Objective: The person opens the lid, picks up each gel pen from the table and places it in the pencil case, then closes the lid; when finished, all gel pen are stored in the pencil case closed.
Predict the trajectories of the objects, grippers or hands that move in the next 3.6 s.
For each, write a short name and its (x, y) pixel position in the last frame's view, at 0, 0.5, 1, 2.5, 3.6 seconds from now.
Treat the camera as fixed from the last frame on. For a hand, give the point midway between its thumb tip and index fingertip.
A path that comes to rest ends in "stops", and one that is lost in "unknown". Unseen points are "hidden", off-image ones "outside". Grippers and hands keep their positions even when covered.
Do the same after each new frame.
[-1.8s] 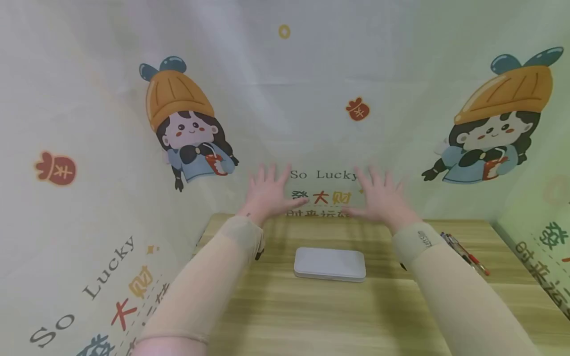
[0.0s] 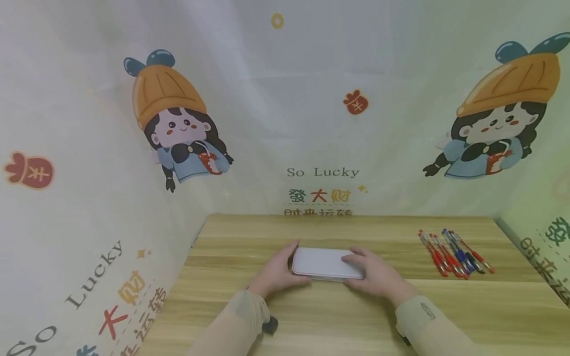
right hand: (333, 262) (333, 263) (334, 263) (336, 218) (405, 221)

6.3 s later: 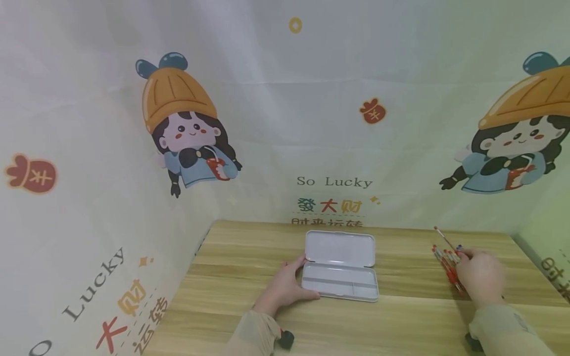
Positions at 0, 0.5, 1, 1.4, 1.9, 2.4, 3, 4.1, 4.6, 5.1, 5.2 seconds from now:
red gel pen: (452, 247) (399, 235) (361, 245) (345, 254) (337, 265) (342, 268) (343, 273) stops
right hand: (443, 249) (390, 237) (356, 243) (342, 251) (339, 260) (339, 262) (344, 250) (413, 241) (447, 251) (471, 267) (475, 273)

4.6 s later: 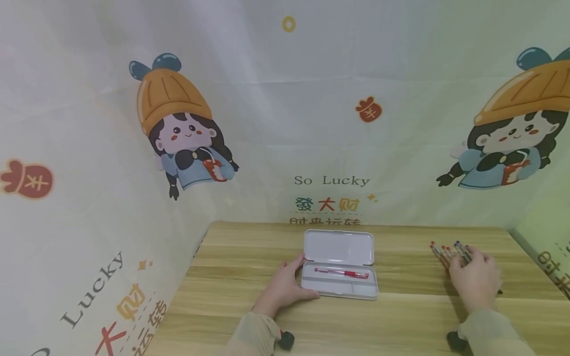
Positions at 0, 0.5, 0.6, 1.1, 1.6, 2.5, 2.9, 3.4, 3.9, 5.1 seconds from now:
black gel pen: hidden hidden hidden (481, 268) (484, 270) (426, 244) (394, 242) (357, 251) (341, 264) (342, 277)
right hand: (444, 247) (469, 263) (473, 269) (473, 274) (463, 268) (415, 243) (385, 241) (352, 250) (338, 262) (345, 259)

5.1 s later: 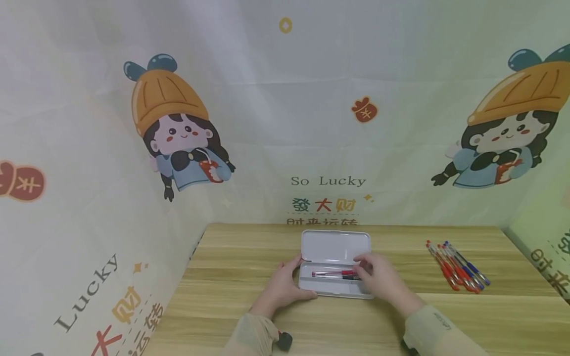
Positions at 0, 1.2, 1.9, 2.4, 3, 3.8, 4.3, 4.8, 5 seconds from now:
blue gel pen: (468, 264) (468, 264) (468, 264) (467, 263) (466, 264) (418, 243) (377, 244) (348, 259) (342, 262)
right hand: (343, 259) (418, 241) (452, 252) (460, 264) (455, 267) (410, 245) (372, 244) (347, 256) (341, 258)

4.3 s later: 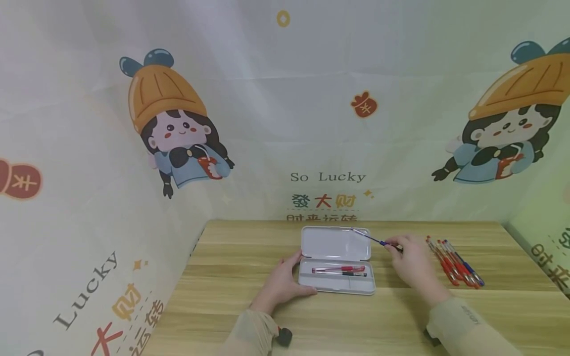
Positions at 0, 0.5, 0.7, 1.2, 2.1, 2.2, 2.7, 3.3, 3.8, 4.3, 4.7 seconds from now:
blue gel pen: (377, 240) (348, 256) (342, 259) (340, 264) stops
right hand: (372, 240) (347, 253) (341, 255) (338, 257) (365, 237) (375, 235) (415, 237) (449, 248) (454, 259) (450, 262) (442, 255)

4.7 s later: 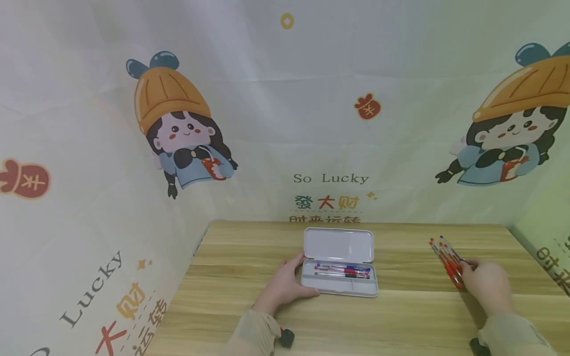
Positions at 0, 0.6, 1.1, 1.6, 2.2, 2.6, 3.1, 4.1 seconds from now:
blue gel pen: (460, 259) (418, 244) (383, 244) (358, 252) (342, 266) (342, 269) stops
right hand: (446, 257) (406, 245) (374, 245) (353, 252) (340, 261) (337, 267) (341, 259) (397, 240)

